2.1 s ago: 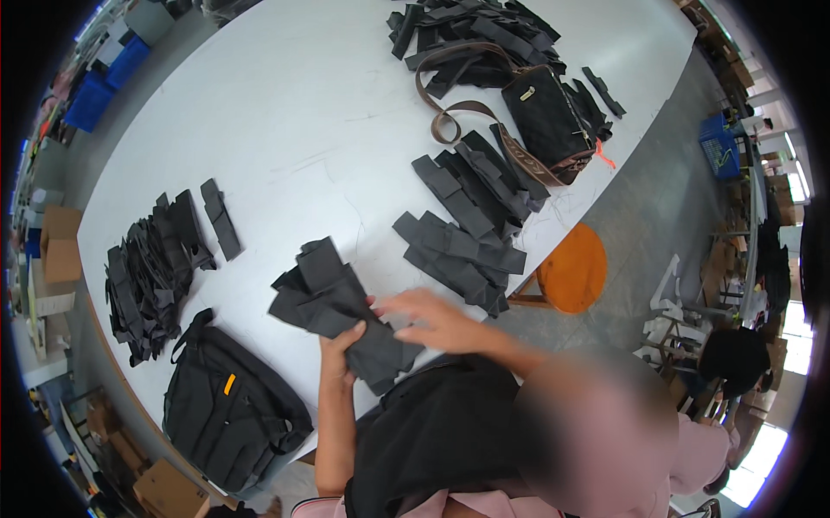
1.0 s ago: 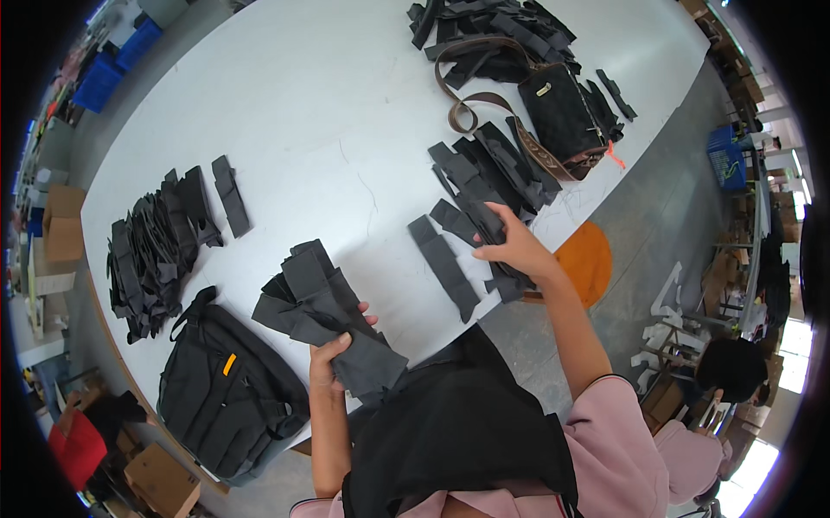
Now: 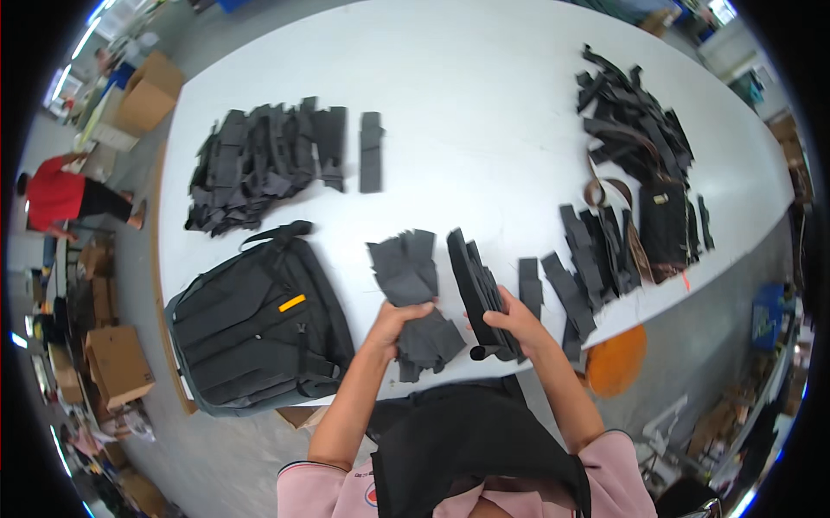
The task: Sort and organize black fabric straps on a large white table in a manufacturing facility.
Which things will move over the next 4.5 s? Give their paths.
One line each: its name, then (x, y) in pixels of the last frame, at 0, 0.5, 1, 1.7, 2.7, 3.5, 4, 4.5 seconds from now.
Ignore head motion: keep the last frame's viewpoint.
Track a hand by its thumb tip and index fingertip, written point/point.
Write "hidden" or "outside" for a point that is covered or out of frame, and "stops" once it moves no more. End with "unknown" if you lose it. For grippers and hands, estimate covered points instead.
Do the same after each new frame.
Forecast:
bunch of black fabric straps: (414, 300) (317, 177) (299, 147) (303, 156) hidden hidden hidden hidden
bunch of black fabric straps: (481, 295) (356, 166) (334, 142) (338, 145) hidden hidden hidden hidden
bunch of black fabric straps: (567, 294) (567, 294) (567, 294) (567, 294) (567, 294) (563, 291) (522, 320) (509, 347)
left hand: (431, 307)/(432, 295) (341, 165)/(287, 150) (323, 177)/(311, 139) (313, 123)/(309, 123) (354, 368)/(363, 370) (493, 373)/(504, 351) (503, 338)/(480, 315) (527, 350)/(518, 327)
right hand: (480, 317)/(477, 292) (351, 168)/(366, 160) (338, 162)/(347, 151) (466, 297)/(463, 282) (505, 324)/(506, 308) (561, 311)/(581, 277) (513, 339)/(525, 314) (549, 354)/(576, 334)

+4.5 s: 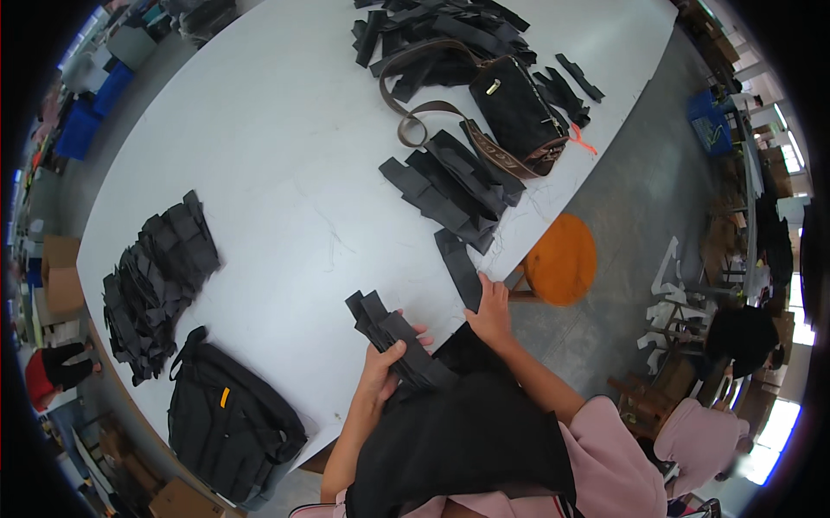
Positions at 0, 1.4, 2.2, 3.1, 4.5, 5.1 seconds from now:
bunch of black fabric straps: (396, 342) (360, 341) (356, 328) (360, 332) (366, 312) (353, 320)
small bunch of black fabric straps: (432, 203) (430, 277) hidden hidden hidden hidden
small bunch of black fabric straps: (451, 190) (451, 190) (434, 224) (438, 195) hidden hidden
small bunch of black fabric straps: hidden hidden hidden (469, 169) (469, 169) (451, 192)
left hand: (404, 341)/(401, 314) (357, 320)/(357, 303) (358, 321)/(361, 298) (363, 327)/(365, 306) (375, 306)/(377, 285) (356, 323)/(363, 299)
right hand: (468, 310)/(482, 275) (442, 306)/(440, 306) (444, 243)/(442, 223) (436, 219)/(444, 192) (381, 276)/(382, 273) (440, 209)/(449, 181)

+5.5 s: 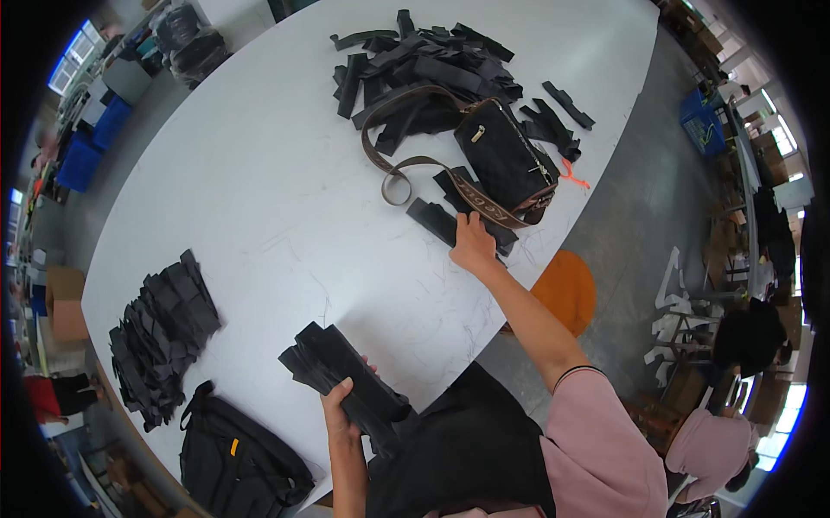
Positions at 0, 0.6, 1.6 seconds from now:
small bunch of black fabric straps: (454, 231) (433, 305) hidden
left hand: (349, 381)/(354, 357) (340, 378)/(350, 351) (335, 388)/(375, 372)
right hand: (454, 252)/(463, 220) (434, 310)/(434, 304) (438, 277)/(449, 248)

